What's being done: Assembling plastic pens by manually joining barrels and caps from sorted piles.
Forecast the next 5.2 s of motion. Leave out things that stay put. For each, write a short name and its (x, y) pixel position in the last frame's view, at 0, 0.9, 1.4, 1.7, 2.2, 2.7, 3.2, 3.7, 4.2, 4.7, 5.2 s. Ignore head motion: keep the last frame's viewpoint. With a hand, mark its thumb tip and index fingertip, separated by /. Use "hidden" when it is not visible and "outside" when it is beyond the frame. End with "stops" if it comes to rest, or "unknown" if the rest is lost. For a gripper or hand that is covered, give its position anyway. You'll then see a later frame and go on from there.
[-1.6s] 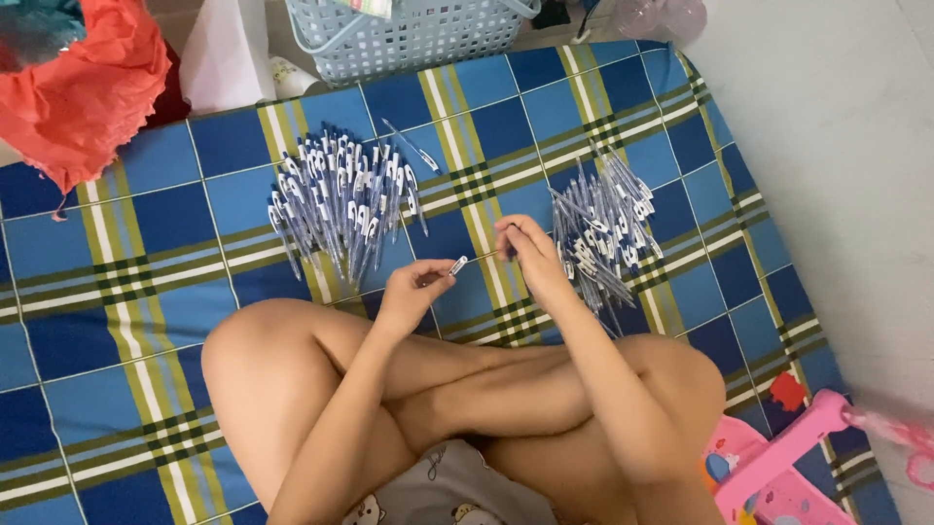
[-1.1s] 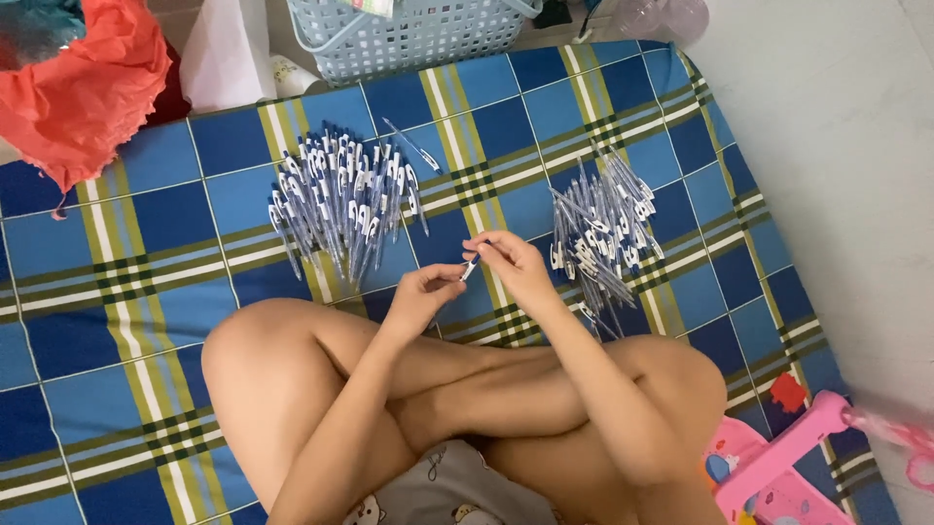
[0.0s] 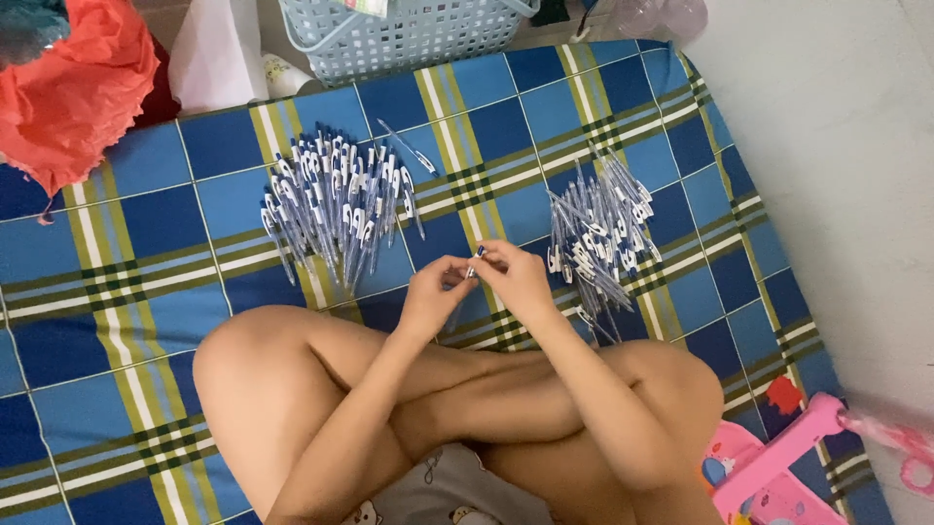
blue pen with white clip: hidden (447, 240) (458, 280) (458, 273) (452, 279) (439, 256) (403, 245) (430, 282) (441, 278) (445, 278) (452, 284)
left hand: (476, 279)/(472, 265) (436, 280)/(443, 253) (463, 299)/(462, 280) (452, 289)/(463, 266) (454, 287)/(459, 273) (429, 251)/(439, 257) (402, 255)/(413, 241) (427, 271)/(424, 243) (441, 288)/(446, 272) (445, 289)/(450, 271) (454, 297)/(458, 279)
right hand: (472, 260)/(477, 246) (490, 234)/(484, 230) (467, 252)/(471, 256) (475, 243)/(474, 244) (527, 217)/(514, 218) (457, 256)/(447, 258) (485, 248)/(481, 240) (501, 228)/(491, 241) (496, 226)/(490, 247) (494, 247)/(467, 246) (487, 242)/(474, 240)

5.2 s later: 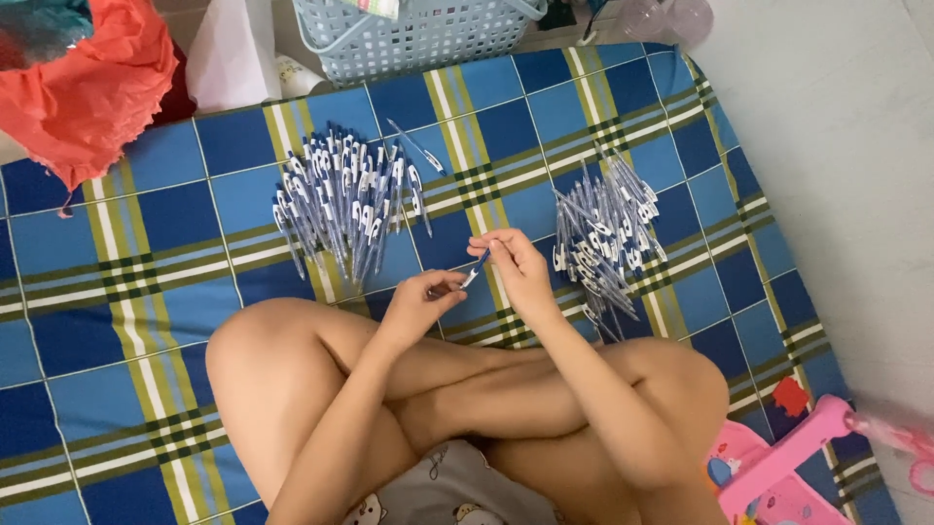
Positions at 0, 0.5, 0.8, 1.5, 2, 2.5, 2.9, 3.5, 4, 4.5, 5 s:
blue pen with white clip: (460, 283) (469, 276) (518, 254) hidden hidden hidden hidden hidden hidden hidden hidden
blue pen with white clip: (419, 200) (419, 200) (419, 200) (445, 216) (488, 273) (474, 277) (467, 278) (464, 251) (428, 230) (436, 280) (436, 278)
left hand: (462, 296)/(465, 278) (471, 290)/(471, 274) (473, 246)/(463, 247) (446, 249)/(434, 230) (481, 306)/(481, 284) (470, 281)/(478, 281) (475, 284)/(476, 267) (452, 249)/(463, 252) (422, 237)/(439, 227) (439, 264)/(437, 239) (439, 265)/(434, 241)
right hand: (495, 242)/(482, 240) (479, 254)/(481, 249) (506, 249)/(502, 234) (521, 225)/(519, 220) (500, 241)/(499, 237) (493, 238)/(491, 235) (512, 243)/(506, 235) (482, 245)/(469, 248) (498, 247)/(488, 240) (518, 222)/(510, 234) (511, 225)/(504, 239)

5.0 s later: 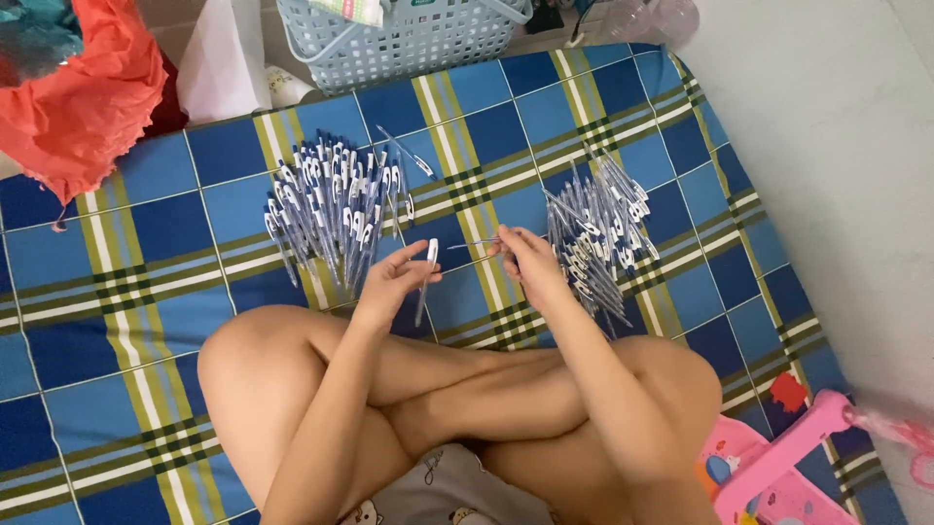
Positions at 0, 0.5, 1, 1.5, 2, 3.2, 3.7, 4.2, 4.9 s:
blue pen with white clip: (426, 280) (435, 272) (447, 276) (462, 277) (469, 269) (548, 229) hidden hidden hidden
blue pen with white clip: hidden hidden hidden hidden hidden hidden (407, 201) (437, 277) (448, 286)
left hand: (430, 267)/(425, 244) (439, 281)/(442, 260) (453, 287)/(454, 267) (468, 290)/(466, 270) (472, 284)/(470, 265) (430, 228)/(416, 220) (402, 227)/(387, 207) (445, 295)/(444, 256) (458, 296)/(457, 278)
right hand: (501, 226)/(494, 240) (487, 239)/(487, 245) (487, 236)/(475, 237) (481, 245)/(469, 230) (489, 241)/(494, 241) (538, 233)/(543, 218) (574, 224)/(577, 214) (449, 277)/(452, 267) (474, 265)/(471, 266)

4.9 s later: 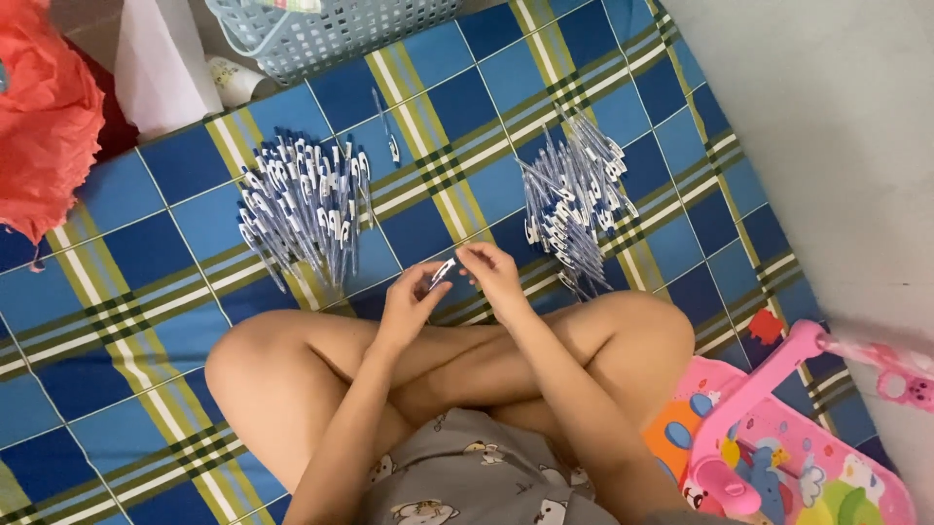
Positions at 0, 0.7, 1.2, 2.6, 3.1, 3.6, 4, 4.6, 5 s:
blue pen with white clip: (438, 276) (423, 258) (405, 249) (426, 273) (429, 273) (437, 272) (441, 269) (513, 231) hidden
left hand: (448, 285)/(446, 267) (423, 260)/(432, 262) (404, 255)/(411, 243) (435, 285)/(433, 266) (436, 283)/(436, 265) (442, 284)/(442, 266) (438, 280)/(441, 266) (461, 233)/(455, 225) (417, 184)/(408, 156)
right hand: (461, 252)/(458, 252) (455, 253)/(448, 265) (473, 240)/(475, 245) (464, 240)/(467, 254) (477, 241)/(462, 237) (457, 246)/(451, 243) (464, 246)/(460, 236) (501, 232)/(495, 221) (563, 210)/(574, 187)

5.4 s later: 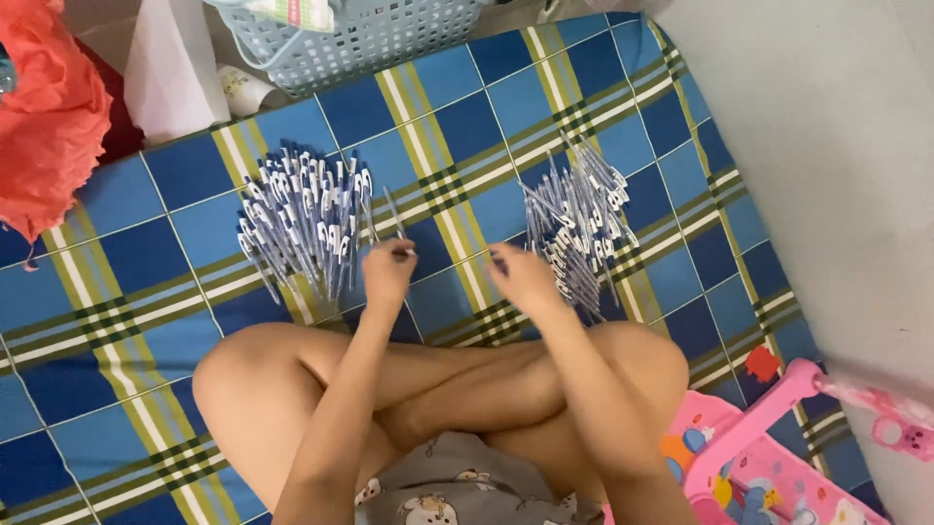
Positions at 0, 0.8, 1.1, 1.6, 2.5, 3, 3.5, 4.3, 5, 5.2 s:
blue pen with white clip: (397, 223) (435, 303) (433, 307) (431, 292) (402, 311) (414, 298) (418, 301) (428, 305) (549, 220) (550, 220)
left hand: (412, 253)/(414, 244) (446, 299)/(444, 292) (444, 301)/(443, 293) (437, 286)/(443, 282) (402, 288)/(413, 279) (419, 298)/(421, 285) (423, 302)/(426, 290) (432, 306)/(435, 293) (345, 268)/(338, 265) (344, 264)/(338, 263)
right hand: (485, 269)/(485, 253) (454, 282)/(455, 281) (468, 267)/(469, 268) (459, 270)/(452, 282) (480, 261)/(475, 270) (479, 256)/(476, 272) (473, 275)/(455, 262) (449, 285)/(447, 285) (555, 231)/(553, 220) (560, 232)/(563, 220)

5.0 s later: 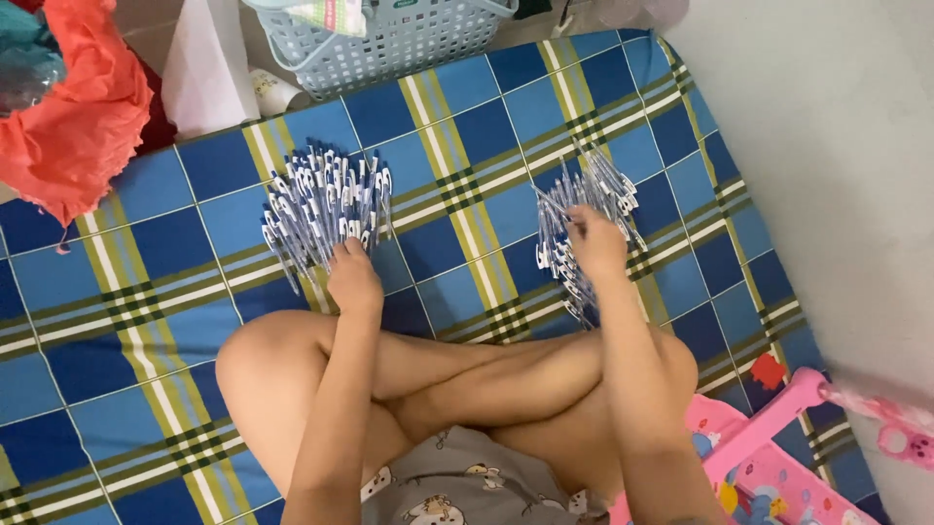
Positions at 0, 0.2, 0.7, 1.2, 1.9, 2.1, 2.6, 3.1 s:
blue pen with white clip: (353, 245) (353, 244) (440, 281) (446, 284) (431, 260) (422, 249) (418, 273) (417, 282)
left hand: (361, 257)/(356, 254) (361, 253)/(355, 251) (440, 295)/(444, 274) (449, 287)/(452, 281) (437, 259)/(443, 261) (423, 250)/(430, 250) (427, 276)/(429, 267) (413, 271)/(420, 264)
right hand: (565, 226)/(564, 215) (570, 227)/(573, 216) (466, 267)/(466, 266) (485, 252)/(483, 255) (463, 288)/(450, 272) (468, 281)/(460, 267) (490, 249)/(482, 252) (491, 247)/(486, 258)

